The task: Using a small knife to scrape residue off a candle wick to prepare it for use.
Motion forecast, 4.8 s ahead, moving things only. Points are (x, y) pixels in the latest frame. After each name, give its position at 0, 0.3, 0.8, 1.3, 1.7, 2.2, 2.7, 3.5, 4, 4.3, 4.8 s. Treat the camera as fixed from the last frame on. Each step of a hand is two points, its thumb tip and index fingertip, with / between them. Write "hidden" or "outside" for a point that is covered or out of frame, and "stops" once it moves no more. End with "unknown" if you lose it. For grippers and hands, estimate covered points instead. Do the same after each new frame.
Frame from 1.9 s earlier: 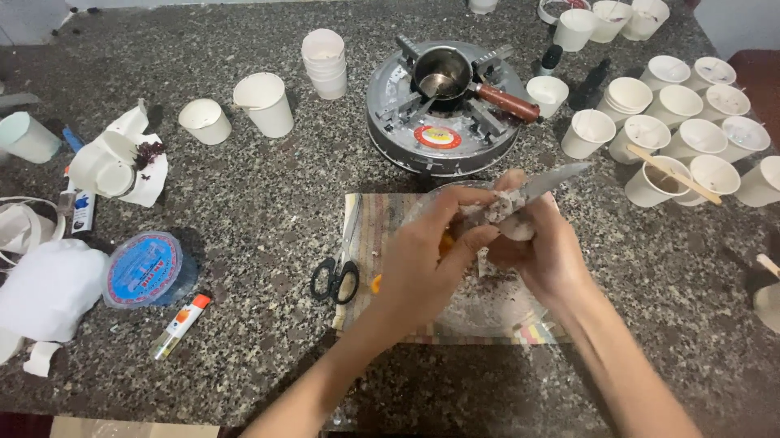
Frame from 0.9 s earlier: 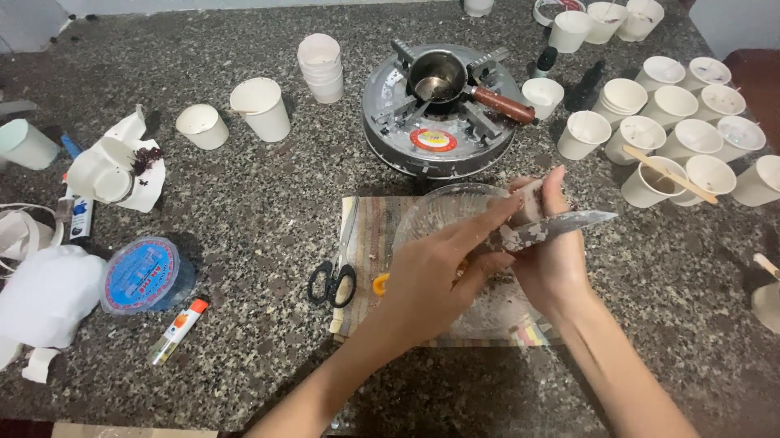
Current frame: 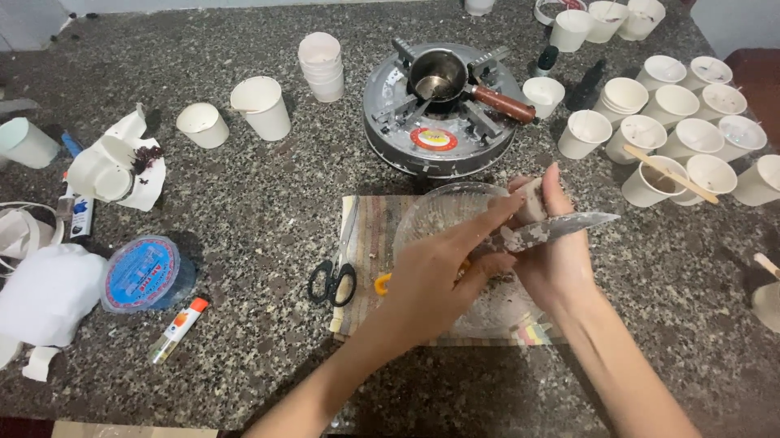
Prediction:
small knife with orange handle: (500, 242) (501, 239) (496, 234) (489, 227) (497, 235) (486, 224) (497, 236) (492, 229) (491, 229) (497, 238) (494, 232)
whitish wax candle piece: (529, 206) (529, 205) (526, 207) (520, 213) (527, 207) (517, 216) (524, 209) (513, 223) (520, 219) (527, 209) (521, 222)
left hand: (511, 259)/(515, 200) (510, 258)/(514, 201) (502, 248)/(506, 206) (495, 245)/(505, 192) (504, 250)/(510, 201) (492, 239)/(501, 192) (508, 254)/(512, 193) (498, 245)/(500, 192) (495, 248)/(499, 196) (504, 256)/(509, 200) (501, 250)/(504, 201)
right hand: (554, 165)/(517, 188) (554, 163)/(517, 187) (549, 169)/(514, 200) (537, 182)/(524, 220) (548, 166)/(516, 196) (528, 190)/(516, 220) (539, 164)/(513, 194) (513, 212)/(494, 218) (522, 202)/(509, 219) (530, 172)/(512, 196) (523, 189)/(497, 181)

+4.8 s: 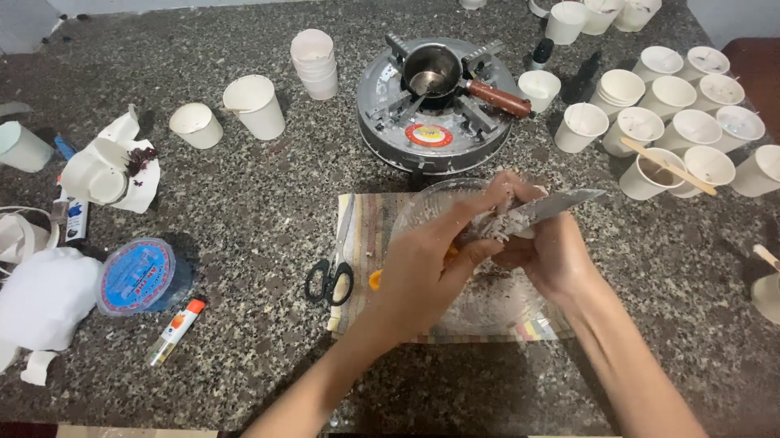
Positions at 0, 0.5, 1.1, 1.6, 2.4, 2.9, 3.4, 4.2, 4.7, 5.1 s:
small knife with orange handle: (490, 227) (482, 220) (498, 237) (491, 228) (486, 223) (487, 223) (480, 218) (490, 228) (480, 219) (474, 224)
whitish wax candle piece: (518, 217) (509, 226) (526, 204) (517, 209) (514, 216) (511, 217) (502, 225) (513, 216) (503, 221) (506, 193)
left hand: (498, 246)/(500, 196) (486, 235)/(484, 210) (507, 256)/(508, 191) (498, 247)/(497, 207) (492, 241)/(494, 194) (494, 242)/(495, 196) (487, 234)/(485, 203) (497, 247)/(498, 191) (485, 234)/(485, 204) (486, 230)/(490, 184)
right hand: (520, 183)/(494, 176) (497, 198)/(491, 217) (530, 164)/(511, 182) (517, 173)/(502, 197) (504, 191)/(504, 212) (508, 195)/(502, 212) (495, 197)/(495, 221) (512, 201)/(504, 208) (504, 185)/(494, 216) (527, 171)/(516, 183)

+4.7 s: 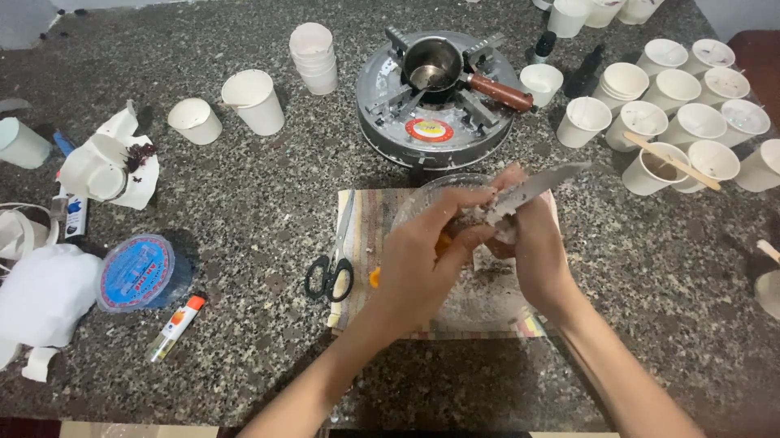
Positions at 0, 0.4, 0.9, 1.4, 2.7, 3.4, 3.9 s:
small knife with orange handle: (481, 214) (475, 219) (487, 230) (467, 245) (468, 221) (469, 219) (475, 221)
whitish wax candle piece: (505, 217) (507, 189) (520, 174) (522, 175) (495, 187) (499, 193) (511, 198)
left hand: (487, 230)/(487, 199) (487, 226)/(491, 179) (493, 239)/(497, 187) (482, 238)/(479, 230) (477, 224)/(479, 181) (480, 228)/(477, 175) (489, 231)/(491, 173)
right hand: (506, 180)/(496, 211) (528, 166)/(517, 178) (544, 152)/(505, 163) (516, 157)/(516, 184) (517, 165)/(490, 187) (508, 184)/(500, 188) (524, 163)/(508, 209)

